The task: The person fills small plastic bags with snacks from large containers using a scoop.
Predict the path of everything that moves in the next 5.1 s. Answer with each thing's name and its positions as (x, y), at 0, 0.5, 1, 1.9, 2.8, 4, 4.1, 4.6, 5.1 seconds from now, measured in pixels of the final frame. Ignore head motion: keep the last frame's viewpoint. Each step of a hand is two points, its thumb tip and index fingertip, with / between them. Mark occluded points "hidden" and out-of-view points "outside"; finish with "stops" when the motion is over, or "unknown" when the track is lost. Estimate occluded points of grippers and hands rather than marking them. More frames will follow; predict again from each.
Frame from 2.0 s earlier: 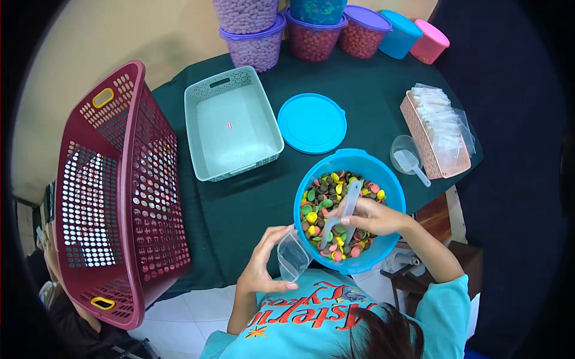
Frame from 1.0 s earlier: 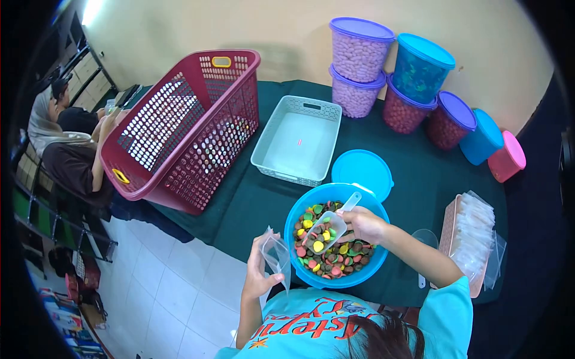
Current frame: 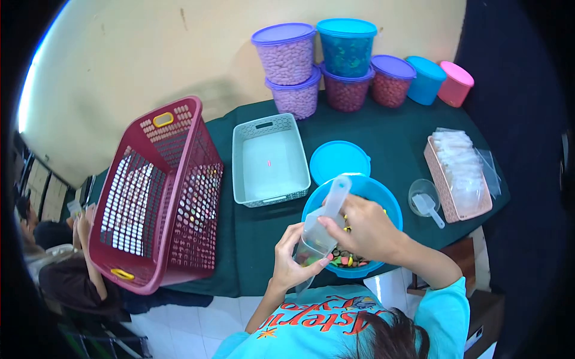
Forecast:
translucent plastic scoop: (323, 223) (375, 199) (351, 189) (326, 218) (332, 229) (351, 204) (365, 199) (355, 221) (347, 221)
clear zip bag: (308, 260) (290, 256) (295, 264) (320, 276) (323, 277) (294, 246) (289, 246) (276, 265) (299, 291)
left hand: (328, 260)/(314, 229) (283, 268)/(299, 230) (291, 279)/(304, 239) (329, 289)/(306, 252) (330, 285)/(306, 253) (311, 257)/(298, 219) (303, 258)/(293, 220) (240, 253)/(283, 231) (256, 292)/(288, 259)
right hand: (326, 222)/(330, 206) (369, 204)/(371, 198) (347, 197)/(347, 188) (331, 222)/(328, 216) (334, 220)/(333, 221) (348, 194)/(354, 190) (368, 187)/(373, 185) (354, 208)/(354, 207) (349, 205)/(344, 209)

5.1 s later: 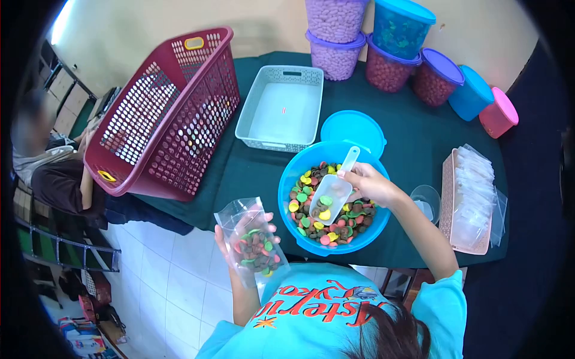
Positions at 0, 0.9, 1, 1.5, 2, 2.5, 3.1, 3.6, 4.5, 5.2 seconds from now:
translucent plastic scoop: (333, 192) (353, 117) (353, 142) (345, 174) (338, 200) stops
clear zip bag: (252, 242) (304, 228) (297, 229) (305, 214) (266, 209) (234, 216) (261, 244) (301, 278) (280, 313) (181, 159)
left hand: (211, 226)/(256, 205) (266, 194)/(332, 196) (260, 195)/(320, 193) (260, 186)/(290, 177) (237, 186)/(251, 179) (210, 188)/(218, 188) (246, 228)/(251, 226) (296, 268)/(301, 265) (247, 313)/(244, 313) (155, 228)/(160, 226)
right hand: (338, 173)/(334, 177) (368, 95)/(364, 96) (363, 121)/(360, 122) (319, 192)/(314, 189) (268, 190)/(264, 181) (232, 197)/(228, 194) (256, 232)/(259, 231) (299, 269)/(300, 262) (296, 315)/(293, 313) (191, 147)/(193, 148)

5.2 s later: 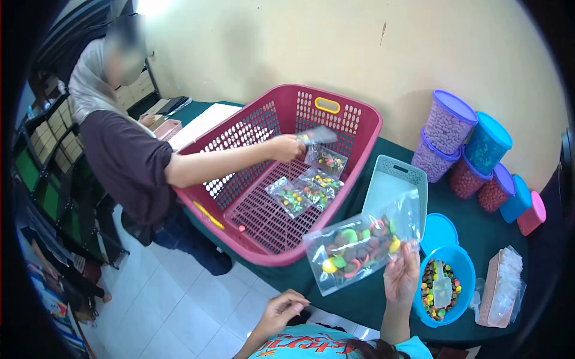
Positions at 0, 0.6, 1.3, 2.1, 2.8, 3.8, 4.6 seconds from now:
clear zip bag: (361, 244) (295, 232) hidden hidden hidden hidden hidden
clear zip bag: hidden hidden hidden hidden hidden (488, 332) outside
left hand: (300, 305)/(305, 302) (320, 294)/(337, 270) outside (504, 307)/(501, 312) (509, 311)/(498, 304) (485, 352)/(462, 343) outside
right hand: (410, 245)/(407, 246) (354, 296)/(363, 277) outside unknown

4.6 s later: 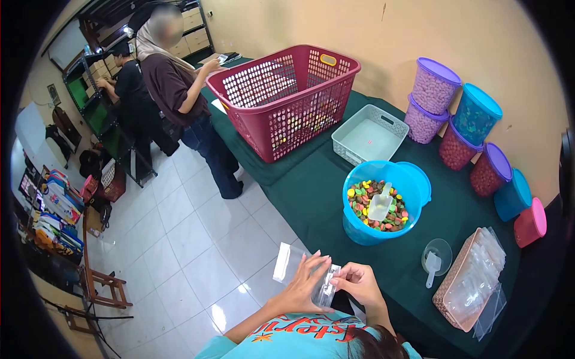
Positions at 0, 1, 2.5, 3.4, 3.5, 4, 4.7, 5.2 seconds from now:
translucent plastic scoop: (381, 204) (381, 204) (381, 204) (379, 208) (379, 208) (396, 180) (374, 184) (367, 200)
clear zip bag: (307, 275) (335, 194) (341, 181) (336, 181) (338, 183) (340, 205) stops
left hand: (332, 314)/(330, 260) (343, 233)/(347, 172) (319, 159)/(335, 127) (325, 199)/(349, 174) (328, 202)/(348, 175) (341, 225)/(346, 193) (345, 230)/(348, 196) (345, 227)/(351, 193)
right hand: (333, 282)/(336, 278) (347, 202)/(338, 210) (343, 204)/(345, 202) (383, 196)/(384, 189) (381, 197)/(379, 190) (404, 180)/(406, 178) (386, 192)/(381, 179) (378, 206)/(370, 193)

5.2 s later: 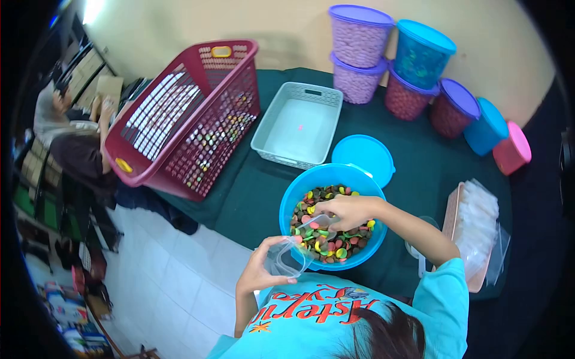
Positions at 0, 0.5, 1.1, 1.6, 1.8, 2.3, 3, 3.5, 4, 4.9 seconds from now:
translucent plastic scoop: (316, 224) (323, 214) (324, 205) (312, 213) (301, 212) (284, 202) (361, 208) (338, 212) (326, 223) (353, 202)
clear zip bag: (287, 258) (281, 249) (260, 210) (265, 209) (258, 208) (268, 219) (256, 249) (280, 251) (278, 240) (312, 221)
left hand: (298, 283)/(289, 240) (273, 274)/(291, 232) (258, 234)/(270, 194) (266, 233)/(278, 194) (272, 236)/(275, 193) (288, 238)/(271, 194) (272, 267)/(243, 230) (298, 274)/(271, 231) (299, 261)/(268, 218) (337, 238)/(322, 194)
right hand: (332, 230)/(317, 214) (343, 232)/(338, 207) (342, 221)/(344, 206) (334, 231)/(338, 213) (329, 228)/(330, 210) (310, 207)/(307, 200) (375, 202)/(374, 203) (361, 206)/(352, 201) (346, 219)/(338, 210) (387, 197)/(375, 187)

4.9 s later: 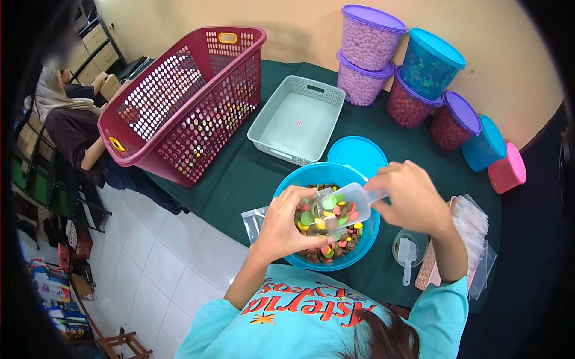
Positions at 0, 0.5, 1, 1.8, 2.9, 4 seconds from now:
translucent plastic scoop: (347, 205) (347, 205) (348, 201) (344, 225) stops
clear zip bag: (304, 219) (307, 211) (310, 200) (303, 204) (278, 248) (222, 236)
left hand: (327, 239)/(316, 193) (328, 233)/(319, 187) (334, 226)/(324, 178) (325, 221)/(293, 173) (286, 258)/(280, 230) (214, 240)/(228, 221)
right hand: (382, 203)/(372, 191) (380, 193)/(372, 187) (382, 186)/(374, 178) (309, 251)/(314, 225) (292, 249)/(289, 234) (227, 261)/(238, 242)

